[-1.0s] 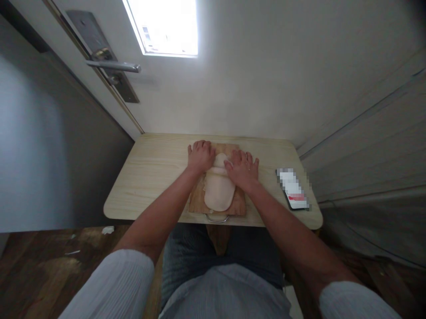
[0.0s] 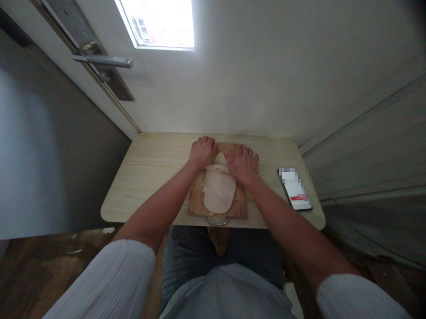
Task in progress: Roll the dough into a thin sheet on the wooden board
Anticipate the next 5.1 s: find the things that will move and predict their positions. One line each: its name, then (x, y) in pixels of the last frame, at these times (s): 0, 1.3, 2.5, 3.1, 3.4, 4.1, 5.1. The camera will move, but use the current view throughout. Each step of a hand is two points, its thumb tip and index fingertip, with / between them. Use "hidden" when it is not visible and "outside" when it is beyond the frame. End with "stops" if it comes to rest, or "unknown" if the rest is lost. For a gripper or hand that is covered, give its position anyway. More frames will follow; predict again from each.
wooden rolling pin: (220, 168) (220, 177) (226, 195) (222, 194) (230, 178) (231, 168) (235, 175)
left hand: (217, 144)/(214, 145) (215, 162)/(214, 151) (207, 194)/(205, 176) (204, 193)/(204, 182) (213, 179)/(210, 172) (224, 149)/(220, 144) (227, 161)/(226, 150)
right hand: (227, 153)/(236, 146) (223, 174)/(234, 162) (213, 220)/(227, 196) (235, 206)/(235, 197) (242, 187)/(243, 180) (244, 158)/(247, 152) (248, 172)/(252, 163)

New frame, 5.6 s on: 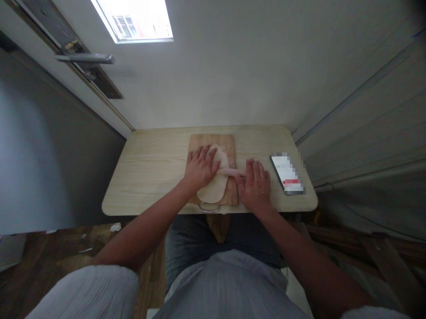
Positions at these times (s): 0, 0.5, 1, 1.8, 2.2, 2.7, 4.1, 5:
wooden rolling pin: (230, 173) (230, 182) (231, 181) (228, 159) (229, 165) (231, 181) (225, 158) (230, 181)
left hand: (220, 163)/(218, 149) (217, 181)/(216, 165) (217, 182)/(213, 165) (220, 142)/(216, 133) (222, 154)/(220, 143) (223, 186)/(223, 169) (222, 140)/(220, 135) (214, 180)/(212, 167)
right hand: (238, 176)/(247, 160) (234, 201)/(248, 181) (237, 201)/(248, 181) (236, 147)/(242, 138) (236, 162)/(244, 151) (236, 199)/(248, 179) (230, 147)/(237, 139) (235, 187)/(238, 182)

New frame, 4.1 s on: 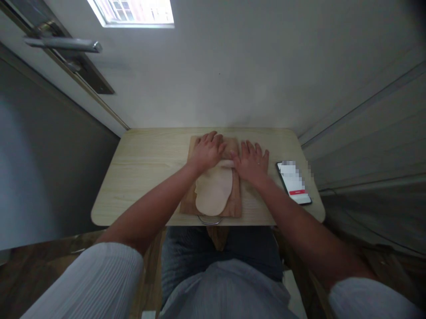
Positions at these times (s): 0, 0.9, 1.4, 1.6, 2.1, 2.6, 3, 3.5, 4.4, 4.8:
pale dough sheet: (214, 185) (214, 185) (214, 185) (214, 185) (214, 185) (217, 191) (218, 191) (222, 185) (218, 169) (217, 161)
wooden rolling pin: (228, 164) (234, 192) (247, 173) (250, 169) (252, 168) (256, 170) stops
left hand: (226, 145)/(223, 138) (217, 191)/(215, 175) (212, 191)/(203, 177) (215, 200)/(203, 179) (212, 201)/(204, 182) (205, 184)/(197, 171) (209, 190)/(203, 176) (217, 181)/(215, 181) (209, 168)/(212, 163) (211, 159)/(212, 155)
right hand: (234, 153)/(242, 143) (239, 197)/(241, 191) (250, 186)/(255, 185) (253, 182)/(257, 183) (253, 180)/(259, 173) (232, 202)/(229, 192) (231, 202)/(229, 193) (222, 203)/(226, 188) (221, 165)/(219, 164) (223, 157)/(221, 153)

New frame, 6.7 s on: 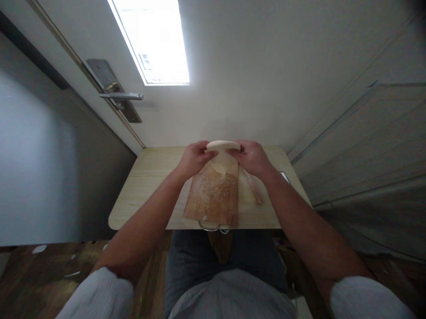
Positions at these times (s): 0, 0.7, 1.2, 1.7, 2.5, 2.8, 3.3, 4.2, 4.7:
pale dough sheet: (223, 156) (225, 153) (217, 183) (216, 188) (215, 188) stops
wooden rolling pin: (253, 183) (253, 183) (253, 183) (253, 183) (253, 183) (253, 183) (253, 183) (212, 208) (217, 198)
left hand: (218, 153)/(217, 153) (221, 163)/(219, 161) (210, 189)/(210, 187) (206, 205)/(203, 192) (207, 216)/(211, 210) (207, 220)/(212, 213) (212, 221)/(215, 212) (192, 197)/(193, 189) (213, 184)/(211, 171)
right hand: (227, 150)/(226, 150) (231, 150)/(232, 150) (226, 170)/(225, 171) (224, 193)/(233, 174) (214, 224)/(215, 204) (214, 227)/(215, 206) (219, 228)/(220, 212) (228, 212)/(226, 204) (227, 190)/(231, 178)

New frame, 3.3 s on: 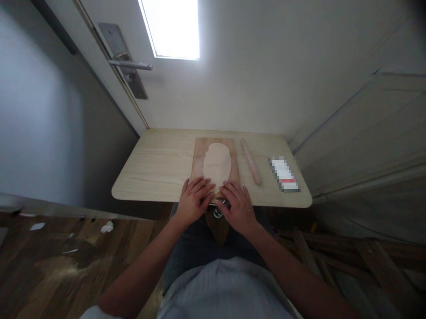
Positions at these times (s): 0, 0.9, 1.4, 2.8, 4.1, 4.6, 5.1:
wooden rolling pin: (251, 161) (213, 179) (218, 175) (220, 193) (214, 166) (212, 163) (219, 173)
left hand: (213, 195)/(215, 188) (195, 168)/(196, 162) (214, 162)/(214, 152) (212, 191)/(212, 177) (206, 155)/(203, 151) (205, 148)/(202, 149) (217, 169)/(212, 157)
right hand: (218, 201)/(220, 189) (228, 188)/(226, 181) (229, 169)/(232, 159) (228, 202)/(230, 189) (219, 155)/(222, 144) (212, 144)/(217, 135) (225, 161)/(230, 151)

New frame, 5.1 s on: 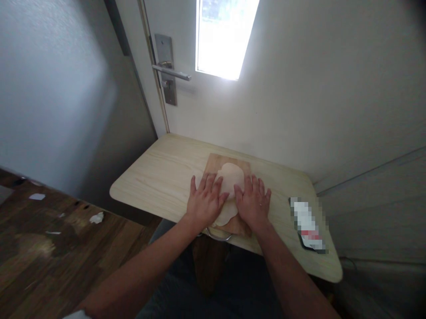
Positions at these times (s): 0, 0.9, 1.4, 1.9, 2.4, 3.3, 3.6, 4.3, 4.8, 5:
pale dough sheet: (229, 191) (229, 191) (229, 191) (229, 191) (231, 192) (235, 201) (238, 207) (236, 212) stops
wooden rolling pin: (228, 198) (219, 179) (225, 196) (233, 184) (233, 190) (235, 204) (237, 212) (236, 209) (238, 215) (238, 214)
wooden cutting board with metal handle: (226, 193) (226, 193) (226, 193) (226, 193) (225, 192) (224, 204) (226, 207) (225, 210) stops
left hand: (228, 195)/(225, 179) (216, 166)/(212, 164) (227, 198)/(224, 180) (224, 186)/(222, 180) (227, 186)/(222, 185) (230, 205)/(225, 202) (231, 210)/(226, 207) (233, 208)/(225, 203) (233, 216)/(227, 207) (227, 216)/(228, 208)
right hand: (238, 187)/(247, 177) (224, 158)/(233, 152) (234, 188)/(241, 178) (242, 193)/(246, 187) (245, 193)/(244, 191) (249, 204)/(250, 204) (248, 213)/(250, 214) (253, 209)/(253, 212) (254, 211)/(256, 218) (258, 209)/(260, 217)

